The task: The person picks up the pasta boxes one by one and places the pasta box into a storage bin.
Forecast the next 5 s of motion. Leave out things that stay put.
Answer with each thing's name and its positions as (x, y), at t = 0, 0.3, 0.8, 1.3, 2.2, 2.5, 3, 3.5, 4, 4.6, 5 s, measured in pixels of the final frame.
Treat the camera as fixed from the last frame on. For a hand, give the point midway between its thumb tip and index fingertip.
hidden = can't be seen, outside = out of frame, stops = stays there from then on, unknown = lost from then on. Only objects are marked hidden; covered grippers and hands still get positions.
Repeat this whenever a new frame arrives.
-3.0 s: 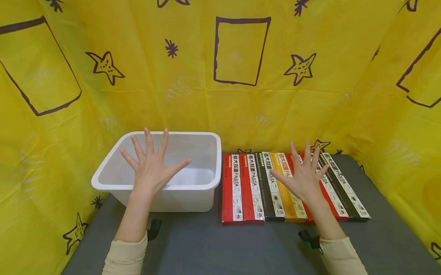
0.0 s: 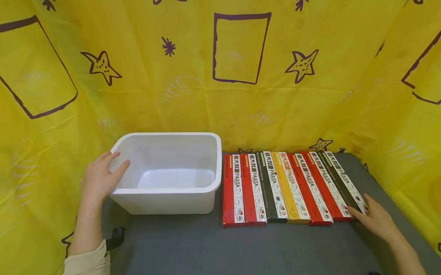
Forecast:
black pasta box: (342, 184) (341, 184) (341, 184) (344, 185) (350, 179) (351, 174) (332, 160) (296, 154) (257, 152) (209, 159) (186, 164)
right hand: (358, 200) (359, 204) (357, 208) (359, 209) (370, 194) (372, 189) (359, 178) (329, 169) (299, 164) (246, 157) (217, 154)

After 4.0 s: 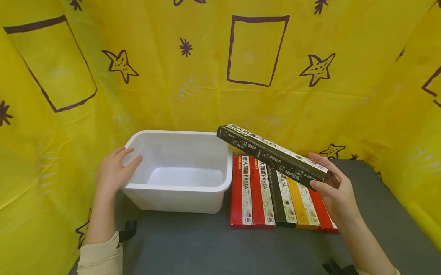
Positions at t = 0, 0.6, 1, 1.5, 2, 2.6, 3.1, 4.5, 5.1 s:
black pasta box: (270, 154) (222, 159) (199, 163) (187, 170) (182, 175) (181, 184) stops
right hand: (311, 169) (258, 159) (229, 155) (199, 160) (186, 165) (191, 158) (225, 161) (298, 185) (324, 188)

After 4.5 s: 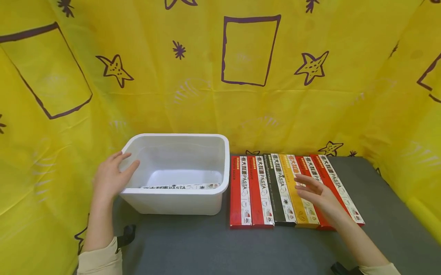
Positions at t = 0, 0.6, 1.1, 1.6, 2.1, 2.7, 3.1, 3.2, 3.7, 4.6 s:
right hand: (295, 184) (322, 187) (341, 193) (345, 198) (344, 202) (346, 204) (346, 206) (345, 208) (347, 207) (354, 197)

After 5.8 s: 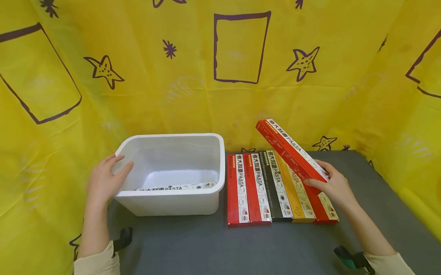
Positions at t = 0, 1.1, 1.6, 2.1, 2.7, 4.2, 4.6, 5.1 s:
red pasta box: (292, 154) (235, 142) (205, 147) (186, 156) (182, 169) (178, 176) stops
right hand: (309, 170) (258, 155) (229, 153) (205, 155) (191, 166) (250, 170) (270, 181) (285, 189)

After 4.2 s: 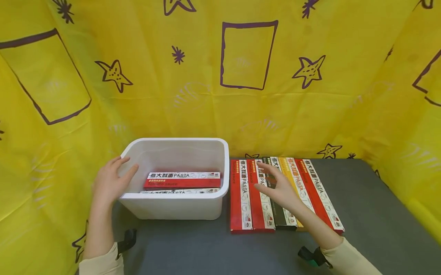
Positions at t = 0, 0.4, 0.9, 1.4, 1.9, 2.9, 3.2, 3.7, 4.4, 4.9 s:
right hand: (254, 175) (274, 187) (289, 195) (304, 200) (317, 205) (323, 206) (322, 206) (325, 208) (327, 208) (331, 202)

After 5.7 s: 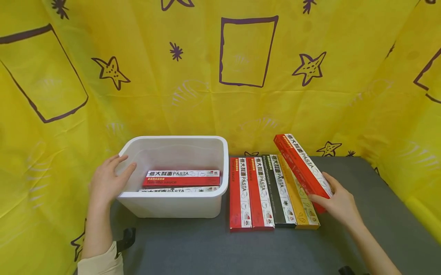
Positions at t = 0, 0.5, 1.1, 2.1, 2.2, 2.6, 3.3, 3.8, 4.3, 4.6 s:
red pasta box: (303, 170) (282, 161) (252, 153) (206, 166) (204, 167) (190, 172) (186, 184) (178, 187) stops
right hand: (316, 184) (295, 174) (268, 167) (229, 172) (227, 172) (213, 171) (192, 182) (198, 170) (233, 166) (252, 175)

